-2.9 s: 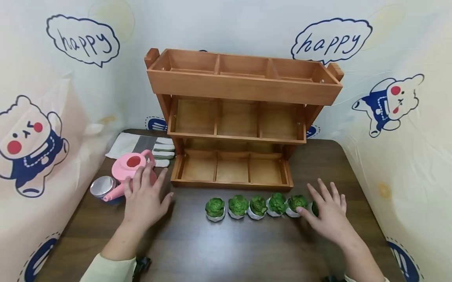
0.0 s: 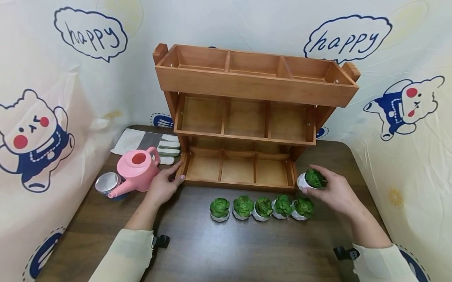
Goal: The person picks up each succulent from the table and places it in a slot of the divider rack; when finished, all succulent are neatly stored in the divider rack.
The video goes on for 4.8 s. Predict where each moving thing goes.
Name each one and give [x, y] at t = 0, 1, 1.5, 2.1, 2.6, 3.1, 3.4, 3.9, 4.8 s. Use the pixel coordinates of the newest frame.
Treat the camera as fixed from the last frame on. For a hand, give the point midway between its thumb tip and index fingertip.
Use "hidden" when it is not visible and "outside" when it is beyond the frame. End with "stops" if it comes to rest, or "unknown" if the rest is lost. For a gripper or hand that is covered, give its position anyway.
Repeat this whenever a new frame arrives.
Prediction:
small succulent in white pot: [312, 181] [287, 175] [276, 173] [267, 175] stops
right hand: [301, 178] [276, 173] [265, 173] [257, 175] [259, 175] [266, 176] [271, 177] [281, 179] [298, 200]

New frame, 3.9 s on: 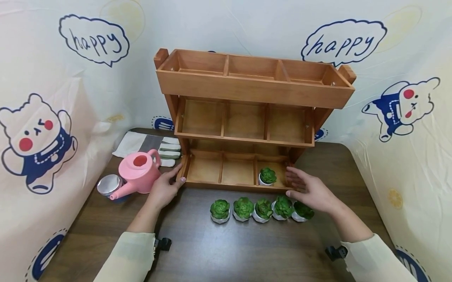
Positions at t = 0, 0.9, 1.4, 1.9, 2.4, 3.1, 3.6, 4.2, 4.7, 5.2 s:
small succulent in white pot: [302, 211] [302, 211] [303, 210] [304, 210] [306, 205] [303, 194] [294, 189] [279, 183] [268, 181] [259, 180]
right hand: [280, 181] [297, 200] [293, 210] [293, 208] [296, 203] [292, 192] [284, 186] [268, 182] [257, 180] [247, 178]

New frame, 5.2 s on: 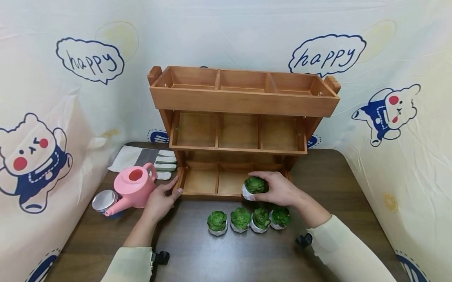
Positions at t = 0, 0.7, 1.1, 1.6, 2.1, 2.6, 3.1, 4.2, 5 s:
small succulent in white pot: [254, 188] [241, 186] [234, 184] [228, 182] stops
right hand: [243, 186] [230, 186] [223, 183] [217, 181] [217, 183] [217, 186] [217, 183] [234, 183] [248, 190]

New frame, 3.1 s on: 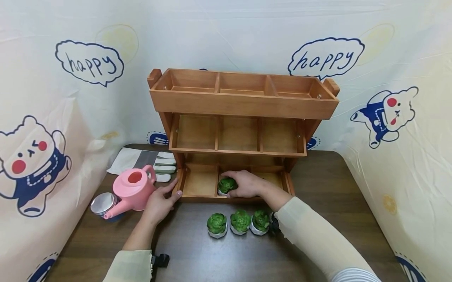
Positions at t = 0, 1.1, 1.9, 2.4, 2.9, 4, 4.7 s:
right hand: [217, 185] [233, 184] [248, 191] [255, 197] [263, 202] [273, 218] [272, 218]

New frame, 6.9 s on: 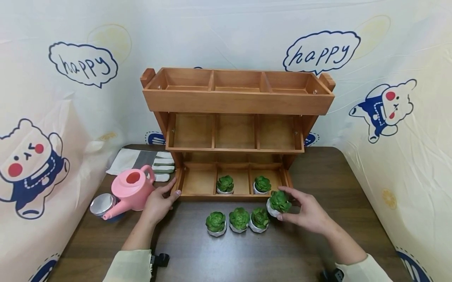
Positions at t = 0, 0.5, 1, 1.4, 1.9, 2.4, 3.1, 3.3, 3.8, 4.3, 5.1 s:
small succulent in white pot: [278, 204] [272, 202] [263, 201] [256, 200] [250, 198] [241, 194] [230, 189] [228, 189] [222, 187] [215, 186] [202, 182]
right hand: [272, 203] [265, 201] [257, 200] [249, 199] [242, 199] [234, 194] [225, 190] [221, 190] [213, 187] [206, 185] [193, 181]

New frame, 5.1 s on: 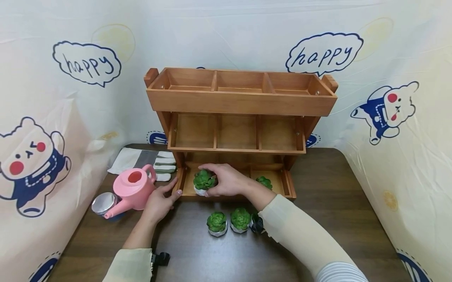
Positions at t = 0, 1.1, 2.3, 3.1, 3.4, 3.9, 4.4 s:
small succulent in white pot: [204, 182] [192, 181] [188, 184] stops
right hand: [195, 181] [183, 180] [181, 186] [183, 185] [183, 185] [187, 183] [191, 181]

